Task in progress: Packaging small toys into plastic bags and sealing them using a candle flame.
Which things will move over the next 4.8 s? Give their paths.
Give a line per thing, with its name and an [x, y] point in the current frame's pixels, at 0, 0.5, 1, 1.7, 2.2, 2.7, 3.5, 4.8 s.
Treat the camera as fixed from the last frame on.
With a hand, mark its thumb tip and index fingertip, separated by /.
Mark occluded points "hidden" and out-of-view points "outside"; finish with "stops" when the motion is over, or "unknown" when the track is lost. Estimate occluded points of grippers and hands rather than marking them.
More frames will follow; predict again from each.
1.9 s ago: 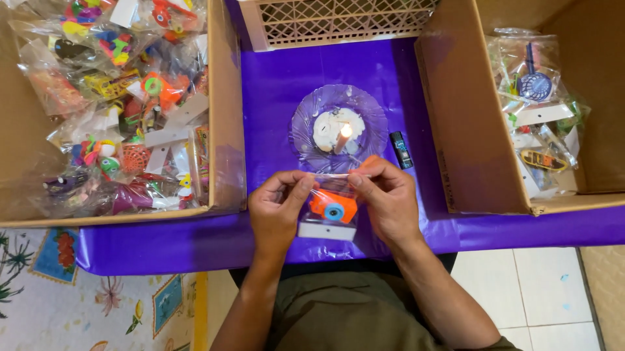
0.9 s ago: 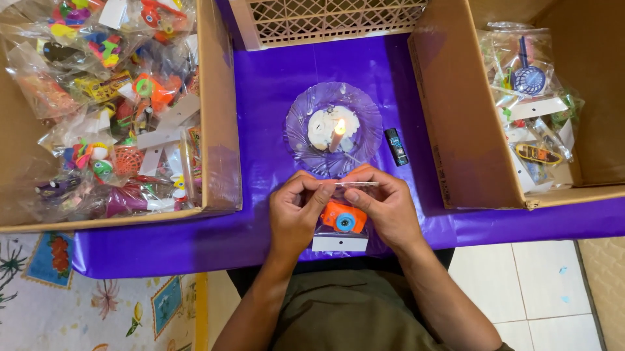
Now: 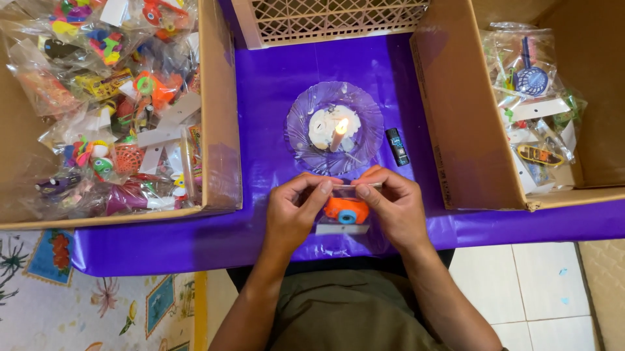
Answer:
clear bag with orange toy camera with blue lens: [346, 210] [353, 215] [355, 226] [362, 226] [376, 217] [380, 215] [520, 83] [520, 83]
left hand: [332, 183]/[339, 184] [345, 200]/[345, 192] [344, 217]/[345, 208] [346, 213]/[346, 195] [365, 197]/[368, 192] [393, 237]/[393, 210] [382, 235]/[396, 213] [76, 162]/[46, 102]
right hand: [357, 185]/[356, 186] [354, 194]/[361, 187] [346, 214]/[355, 206] [367, 206]/[370, 202] [379, 239]/[382, 204] [399, 241]/[415, 208] outside [256, 250]/[249, 248]

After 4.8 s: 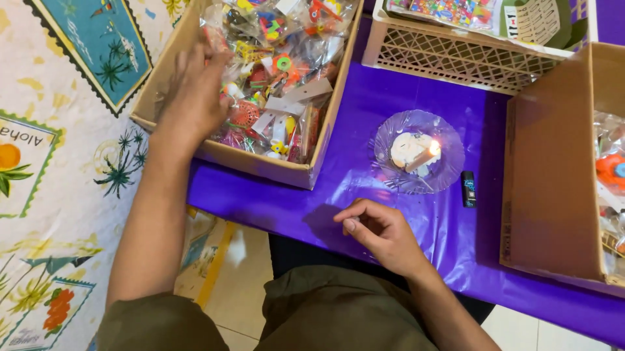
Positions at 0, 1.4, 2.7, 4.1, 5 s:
clear bag with green, white and yellow toy figures: hidden [368, 197] [386, 258] [398, 250] [394, 259]
left hand: [227, 103]/[230, 51] [350, 183]/[344, 182] [389, 220]/[390, 220] [394, 221]/[397, 215] [396, 223]/[397, 220]
right hand: [345, 223]/[336, 220] [453, 216]/[403, 177] [405, 224]/[404, 219] [407, 225]/[410, 217] [411, 228]/[412, 226]

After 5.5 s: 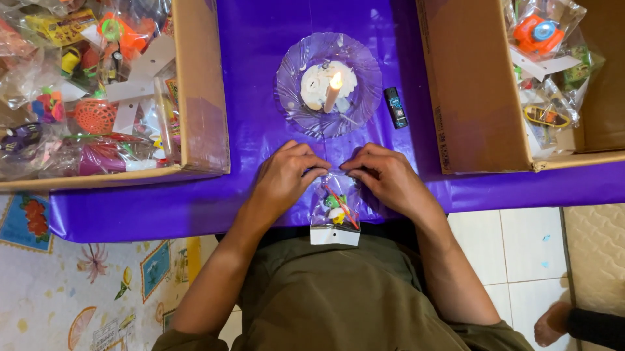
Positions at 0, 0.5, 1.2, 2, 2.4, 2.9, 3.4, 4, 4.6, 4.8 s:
left hand: [325, 173]/[327, 169] [319, 172]/[329, 162] [335, 182]/[339, 171] [311, 163]/[331, 138] [328, 186]/[327, 162] [321, 174]/[321, 173] [315, 173]/[318, 167] [316, 172]/[317, 169] [312, 178]/[311, 181] [312, 181]/[311, 185]
right hand: [350, 174]/[343, 169] [358, 178]/[351, 173] [358, 178]/[358, 163] [354, 187]/[354, 180] [345, 175]/[343, 161] [336, 181]/[335, 161] [346, 175]/[341, 165] [342, 173]/[336, 167] [347, 175]/[339, 175] [347, 178]/[341, 178]

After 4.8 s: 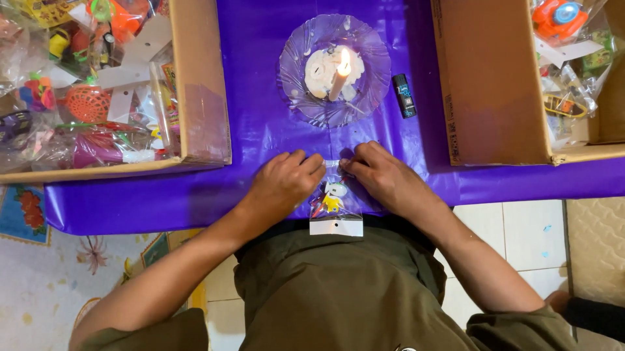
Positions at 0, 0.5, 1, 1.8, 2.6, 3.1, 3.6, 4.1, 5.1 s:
left hand: [315, 172]/[314, 176] [314, 177]/[319, 172] [307, 178]/[322, 167] [309, 177]/[314, 169] [327, 165]/[325, 156] [318, 167]/[318, 170] [318, 174]/[317, 174] [310, 179]/[322, 170] [299, 181]/[320, 168]

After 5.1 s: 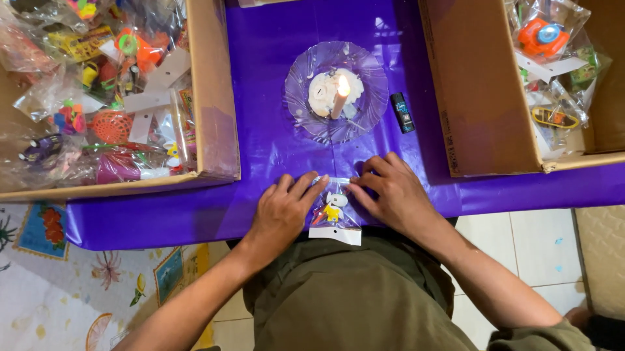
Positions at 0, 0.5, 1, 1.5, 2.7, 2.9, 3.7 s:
clear bag with green, white and yellow toy figures: [334, 208] [328, 212] [331, 195] [330, 184] [323, 147] [320, 145] [304, 133]
left hand: [305, 194]/[324, 182] [314, 181]/[323, 173] [336, 171]/[334, 169] [329, 158]/[331, 155] [296, 120]/[298, 119] [296, 115]/[296, 117] [272, 97]/[280, 108]
right hand: [352, 186]/[355, 184] [340, 189]/[345, 181] [345, 181]/[349, 173] [350, 160]/[349, 160] [349, 114]/[351, 119] [348, 116]/[348, 119] [333, 99]/[339, 114]

